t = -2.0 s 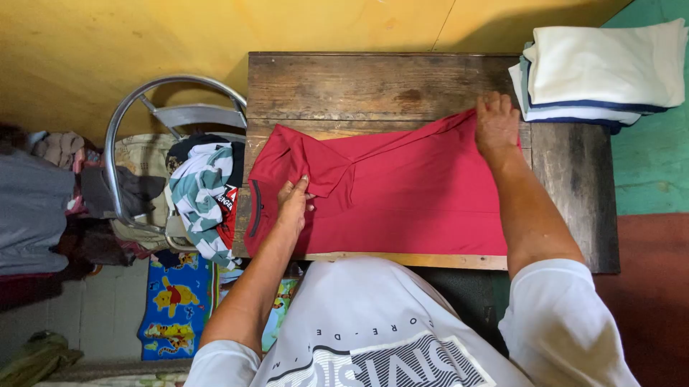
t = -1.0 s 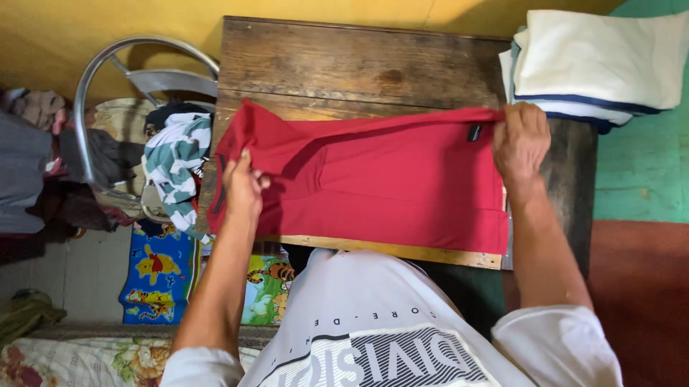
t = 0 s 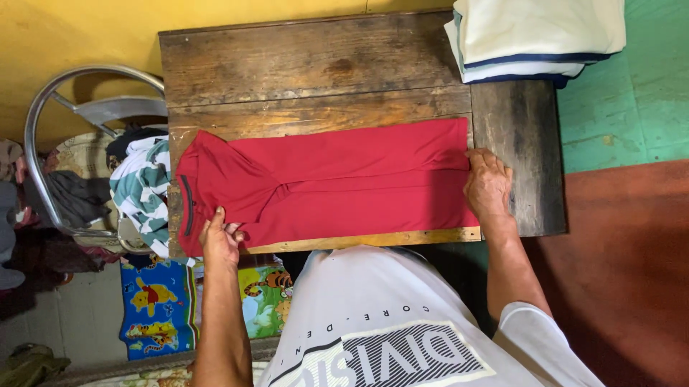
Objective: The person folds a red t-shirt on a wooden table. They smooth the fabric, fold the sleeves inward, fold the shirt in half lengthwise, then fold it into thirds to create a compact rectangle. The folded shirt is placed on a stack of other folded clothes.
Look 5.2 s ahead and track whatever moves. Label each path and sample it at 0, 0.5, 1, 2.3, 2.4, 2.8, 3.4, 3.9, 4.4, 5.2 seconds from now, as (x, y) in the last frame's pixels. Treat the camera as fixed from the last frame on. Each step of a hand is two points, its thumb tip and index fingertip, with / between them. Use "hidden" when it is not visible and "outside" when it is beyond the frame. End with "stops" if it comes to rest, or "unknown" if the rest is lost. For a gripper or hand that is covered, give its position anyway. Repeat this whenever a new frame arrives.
red t-shirt: (325, 184) (325, 185) (325, 185) (327, 187) (329, 187) (329, 186) (330, 186) (329, 187) (328, 185) (312, 196)
left hand: (222, 207)/(219, 217) (222, 209)/(220, 216) (222, 210)/(221, 217) (222, 211)/(218, 223) (222, 212)/(219, 224) (224, 211)/(220, 224) (226, 211)/(221, 222) (222, 210)/(220, 217) (233, 220)/(230, 230) (208, 212)/(216, 217)
right hand: (475, 172)/(466, 157) (459, 170)/(467, 163) (460, 167)/(462, 162) (465, 168)/(465, 168) (469, 170)/(470, 170) (471, 186)/(471, 175) (433, 148)/(448, 126) (435, 149)/(448, 125) (434, 146)/(452, 125) (248, 219)/(243, 206)

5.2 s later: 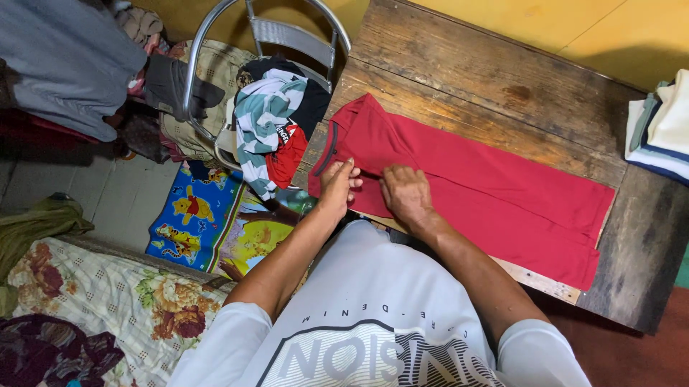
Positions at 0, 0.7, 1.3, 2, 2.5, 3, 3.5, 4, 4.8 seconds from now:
left hand: (352, 159)/(352, 167) (342, 184)/(342, 191) (366, 113)/(352, 108) (370, 112)/(355, 105) (361, 117)/(356, 120) (361, 109)/(361, 117) (354, 101)/(364, 85) (351, 95)/(355, 92) (347, 93)/(350, 87)
right hand: (382, 182)/(383, 169) (387, 196)/(386, 190) (389, 200)/(386, 196) (388, 200)/(385, 195) (386, 207)/(389, 201) (431, 144)/(440, 131) (432, 143)/(442, 128) (433, 143)/(442, 129) (436, 130)/(444, 126)

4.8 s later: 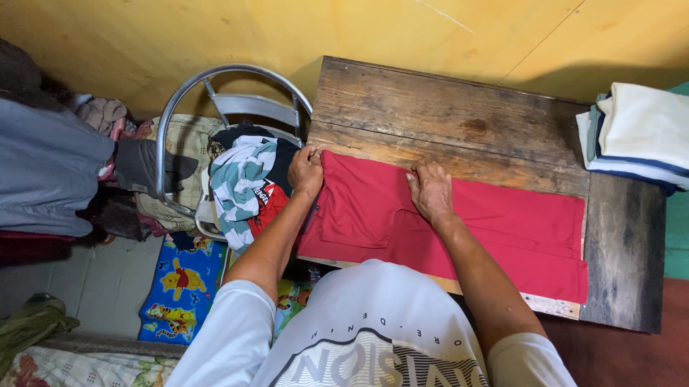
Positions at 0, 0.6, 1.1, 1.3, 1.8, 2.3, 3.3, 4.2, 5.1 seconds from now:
left hand: (315, 155)/(317, 148) (315, 212)/(310, 207) (323, 235)/(314, 231) (324, 237)/(314, 233) (326, 238)/(321, 235) (325, 244)/(320, 248) (325, 254)/(322, 256) (358, 193)/(351, 172) (373, 194)/(367, 169)
right hand: (407, 175)/(413, 170) (417, 200)/(423, 186) (388, 225)/(390, 211) (379, 259)/(377, 240) (383, 244)/(383, 236) (385, 256)/(385, 249) (388, 256)/(388, 250) (407, 210)/(413, 191) (406, 208)/(415, 186)

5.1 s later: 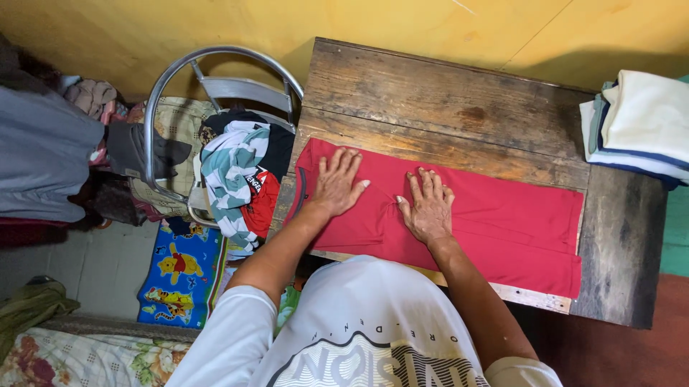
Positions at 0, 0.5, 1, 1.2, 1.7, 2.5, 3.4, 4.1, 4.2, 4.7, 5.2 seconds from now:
left hand: (366, 183)/(360, 157) (350, 170)/(345, 144) (353, 175)/(339, 149) (361, 178)/(347, 149) (383, 193)/(373, 165) (404, 192)/(392, 164) (403, 197)/(387, 171) stops
right hand: (399, 199)/(410, 176) (400, 200)/(410, 177) (400, 199)/(410, 176) (401, 199)/(411, 176) (431, 192)/(443, 175) (533, 203)/(557, 189) (438, 205)/(447, 184) (529, 202)/(555, 186) (510, 198)/(532, 182) (480, 197)/(492, 179) (543, 196)/(564, 182)

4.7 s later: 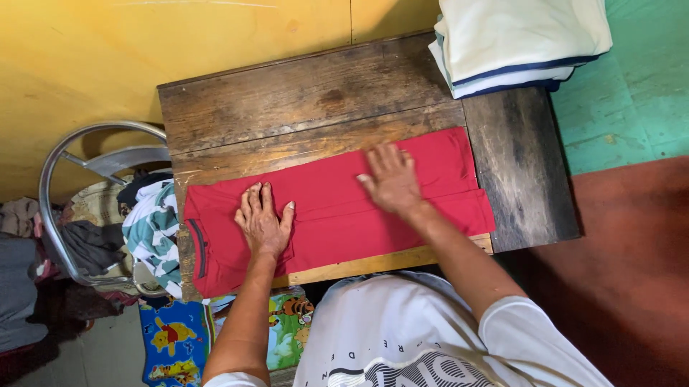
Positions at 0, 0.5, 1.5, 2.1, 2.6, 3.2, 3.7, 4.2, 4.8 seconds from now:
left hand: (291, 205)/(267, 185) (290, 205)/(267, 185) (271, 182)/(255, 167) (277, 200)/(262, 180) (279, 191)/(254, 179) stops
right hand: (359, 177)/(369, 153) (422, 150)/(441, 128) (422, 150)/(442, 128) (423, 150)/(442, 127) (424, 151)/(442, 128) (319, 198)/(322, 171) (404, 164)/(418, 139) (365, 190)/(376, 164) (454, 168)/(473, 146)

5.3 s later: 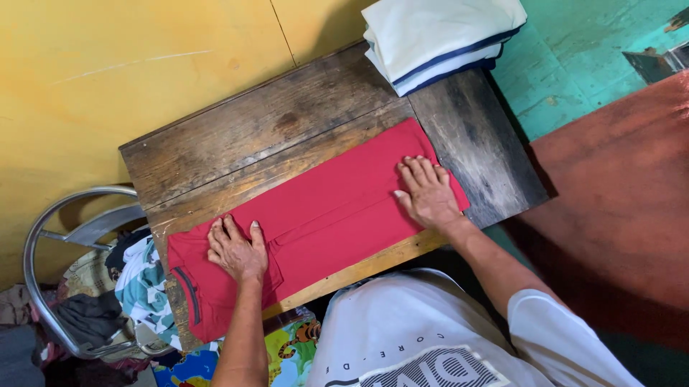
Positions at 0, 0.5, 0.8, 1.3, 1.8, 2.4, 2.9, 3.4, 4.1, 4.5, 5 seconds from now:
left hand: (255, 226)/(228, 217) (253, 227)/(228, 218) (246, 235)/(223, 225) (258, 255)/(239, 238) (259, 256)/(239, 239) (231, 266)/(208, 252) (223, 274)/(200, 257) (239, 272)/(213, 258) (261, 236)/(238, 219) (281, 241)/(258, 224) (278, 263)/(253, 245)
right hand: (395, 193)/(400, 165) (398, 191)/(403, 163) (396, 190)/(403, 162) (262, 252)/(265, 223) (386, 173)/(406, 151) (326, 222)/(332, 196) (327, 221)/(331, 196) (326, 221)/(331, 196) (326, 223)/(329, 197) (325, 222)/(329, 196) (334, 224)/(336, 198)

